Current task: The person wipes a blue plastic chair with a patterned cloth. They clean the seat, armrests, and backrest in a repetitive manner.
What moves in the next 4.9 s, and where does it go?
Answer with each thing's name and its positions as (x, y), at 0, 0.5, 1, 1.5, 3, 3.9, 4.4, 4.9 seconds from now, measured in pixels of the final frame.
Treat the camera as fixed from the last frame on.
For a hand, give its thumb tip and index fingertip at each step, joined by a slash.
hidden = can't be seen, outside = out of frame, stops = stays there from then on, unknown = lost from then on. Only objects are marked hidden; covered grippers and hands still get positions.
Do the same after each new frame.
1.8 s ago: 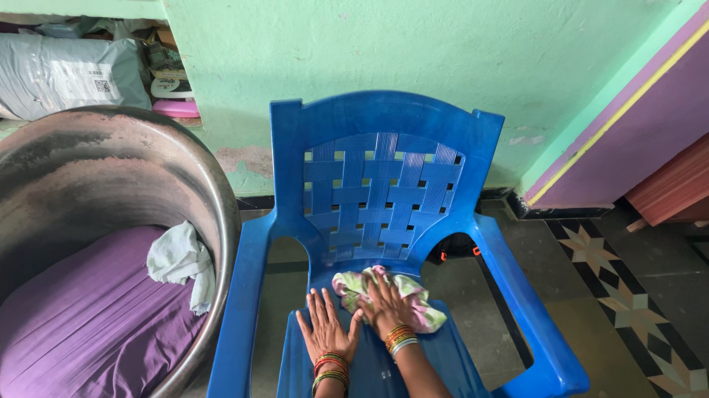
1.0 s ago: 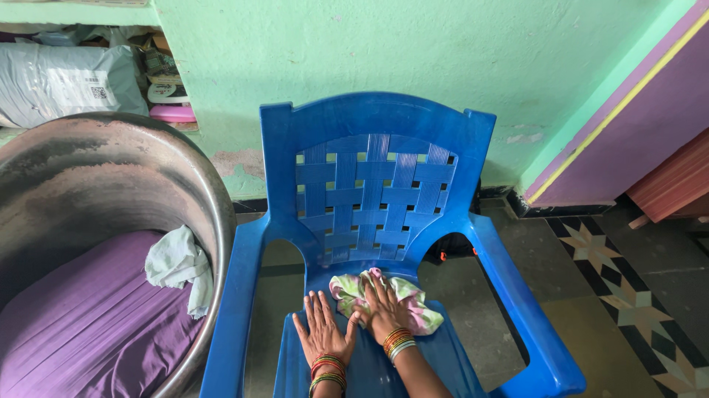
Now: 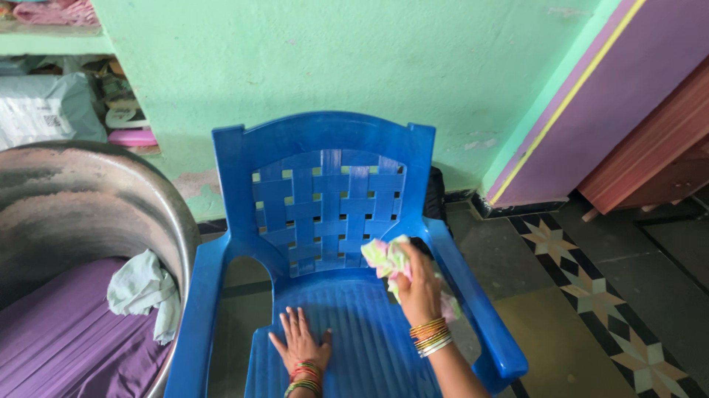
pink and green floral cloth: (405, 271) (455, 265) (437, 244) (443, 257) (444, 262) (447, 271) (457, 284) (457, 284)
left hand: (328, 331)/(296, 308) (500, 346)/(456, 307) (500, 343)/(458, 302) (492, 334)/(457, 297) (499, 337)/(440, 301) (507, 337)/(435, 294) (504, 342)/(441, 296) (526, 386)/(467, 331)
right hand: (402, 273)/(402, 245) (450, 272)/(453, 243) (432, 252)/(432, 227) (439, 267)/(435, 237) (443, 271)/(444, 242) (446, 282)/(448, 248) (456, 296)/(456, 263) (452, 293)/(454, 259)

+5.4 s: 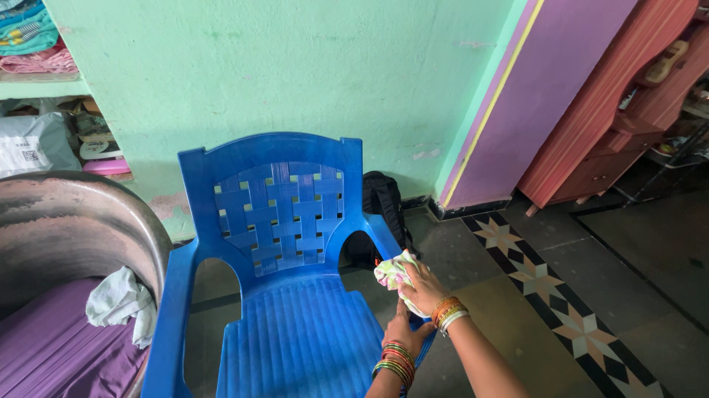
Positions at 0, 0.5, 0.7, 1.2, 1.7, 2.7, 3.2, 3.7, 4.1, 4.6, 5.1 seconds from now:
pink and green floral cloth: (402, 279) (397, 271) (401, 276) (406, 284) (403, 278) (401, 271) (400, 267) (396, 262) (395, 262) (392, 264) (388, 264)
left hand: (435, 329)/(396, 294) (430, 327)/(385, 290) (430, 329)/(385, 289) (428, 332)/(383, 290) (430, 330)/(380, 287) (427, 328)/(383, 286) (399, 356)/(372, 316) outside/(323, 367) (324, 385)/(325, 366) outside/(319, 362) outside/(295, 361)
right hand: (401, 288)/(402, 261) (395, 274)/(401, 252) (400, 282)/(405, 260) (407, 287)/(414, 267) (402, 283)/(411, 262) (395, 284)/(415, 263) (394, 280)/(414, 264) (391, 275)/(411, 260) (392, 276)/(411, 258) (390, 277)/(405, 259) (385, 278)/(399, 258)

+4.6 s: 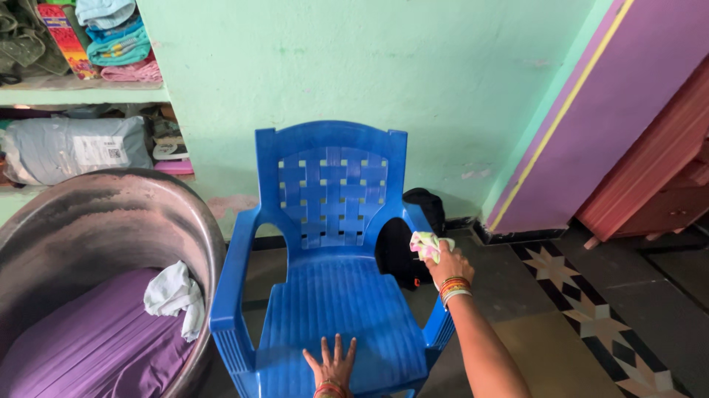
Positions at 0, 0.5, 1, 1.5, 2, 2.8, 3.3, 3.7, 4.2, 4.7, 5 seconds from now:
pink and green floral cloth: (429, 249) (425, 248) (426, 248) (429, 255) (388, 288) (350, 324) (326, 315) (325, 296) (318, 287) (327, 278) (361, 274)
left hand: outside/(352, 340) (346, 375)/(332, 331) (324, 351)/(308, 329) (321, 350)/(308, 332) (321, 349)/(307, 332) (320, 351)/(306, 331) (324, 351)/(305, 318) (322, 349)/(303, 314) (321, 350)/(303, 314) (324, 348)/(304, 319) (325, 347)/(304, 320)
right hand: (426, 260)/(441, 245) (421, 261)/(436, 244) (422, 255)/(439, 246) (426, 261)/(444, 254) (381, 298)/(400, 279) (332, 334)/(336, 305) (311, 328)/(310, 307) (309, 308)/(309, 284) (303, 298)/(294, 279) (306, 281)/(306, 261) (339, 274)/(344, 258)

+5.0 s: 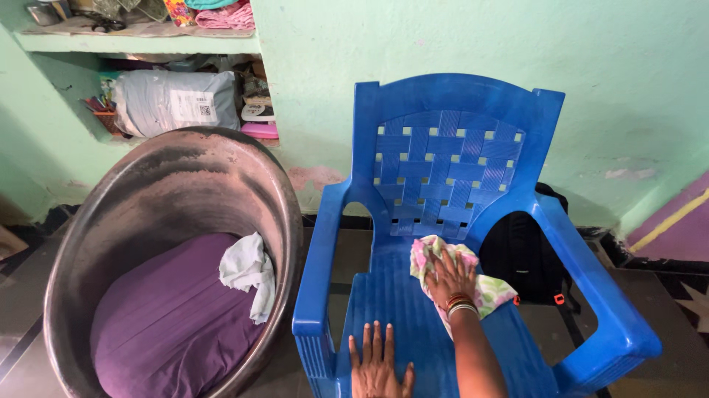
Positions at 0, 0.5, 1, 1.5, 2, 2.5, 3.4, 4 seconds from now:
pink and green floral cloth: (455, 279) (450, 281) (397, 278) (448, 289) (410, 314) (384, 326) (385, 308) (389, 297)
right hand: (428, 274)/(435, 255) (422, 270)/(437, 247) (375, 285)/(373, 265) (418, 284)/(429, 262) (386, 315)/(385, 289) (369, 348)/(358, 317) (364, 312)/(362, 287) (367, 301)/(370, 273)

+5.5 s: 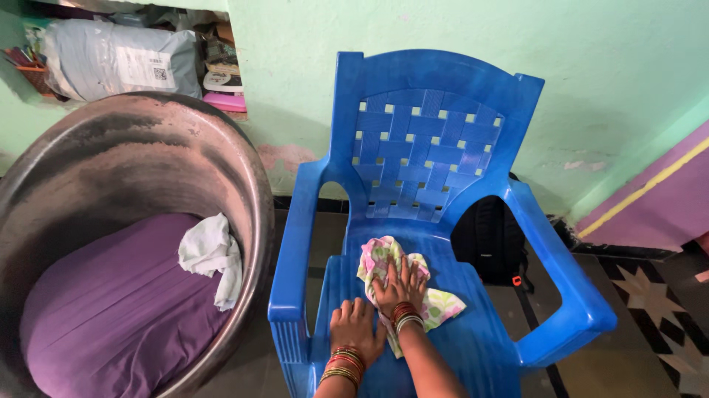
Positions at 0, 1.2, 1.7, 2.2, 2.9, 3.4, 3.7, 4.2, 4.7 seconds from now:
pink and green floral cloth: (401, 285) (425, 262) (445, 266) (442, 277) (397, 286) (384, 286) (386, 278) (432, 281) (467, 305)
left hand: (382, 324)/(367, 313) (381, 320)/(369, 285) unknown
right hand: (375, 279)/(393, 255) (399, 258)/(407, 232) (415, 255)/(434, 234) (417, 262)/(441, 246) (373, 307)/(379, 270) (366, 297)/(364, 269) (365, 284)/(368, 257) (404, 275)/(418, 251) (440, 293)/(462, 273)

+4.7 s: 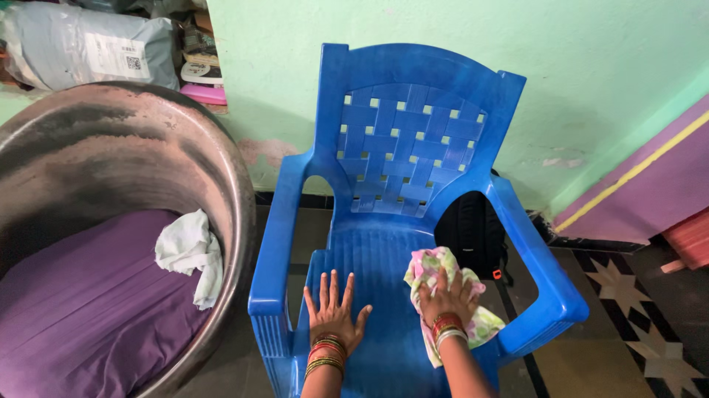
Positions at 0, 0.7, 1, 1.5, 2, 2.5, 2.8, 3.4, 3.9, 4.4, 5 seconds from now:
pink and green floral cloth: (449, 298) (446, 338) (406, 344) (397, 343) (371, 347) (368, 355) (357, 354) (343, 299) (343, 291) (350, 328) (348, 343)
left hand: (370, 306)/(350, 273) (371, 307)/(351, 273) (372, 309)/(353, 274) (368, 309)/(356, 287) (345, 342)/(329, 316) (304, 340)/(307, 329) (311, 336)/(307, 326) (326, 335)/(303, 330) (314, 327)/(307, 320) (316, 328)/(316, 318) (355, 344)/(324, 325)
right hand: (422, 287)/(444, 267) (418, 333)/(438, 312) (368, 341)/(386, 314) (352, 344)/(370, 309) (348, 360)/(351, 333) (346, 379)/(323, 358) (334, 372)/(322, 344) (310, 292)/(314, 268) (308, 282)/(311, 259) (304, 346)/(312, 304) (302, 369)/(309, 334)

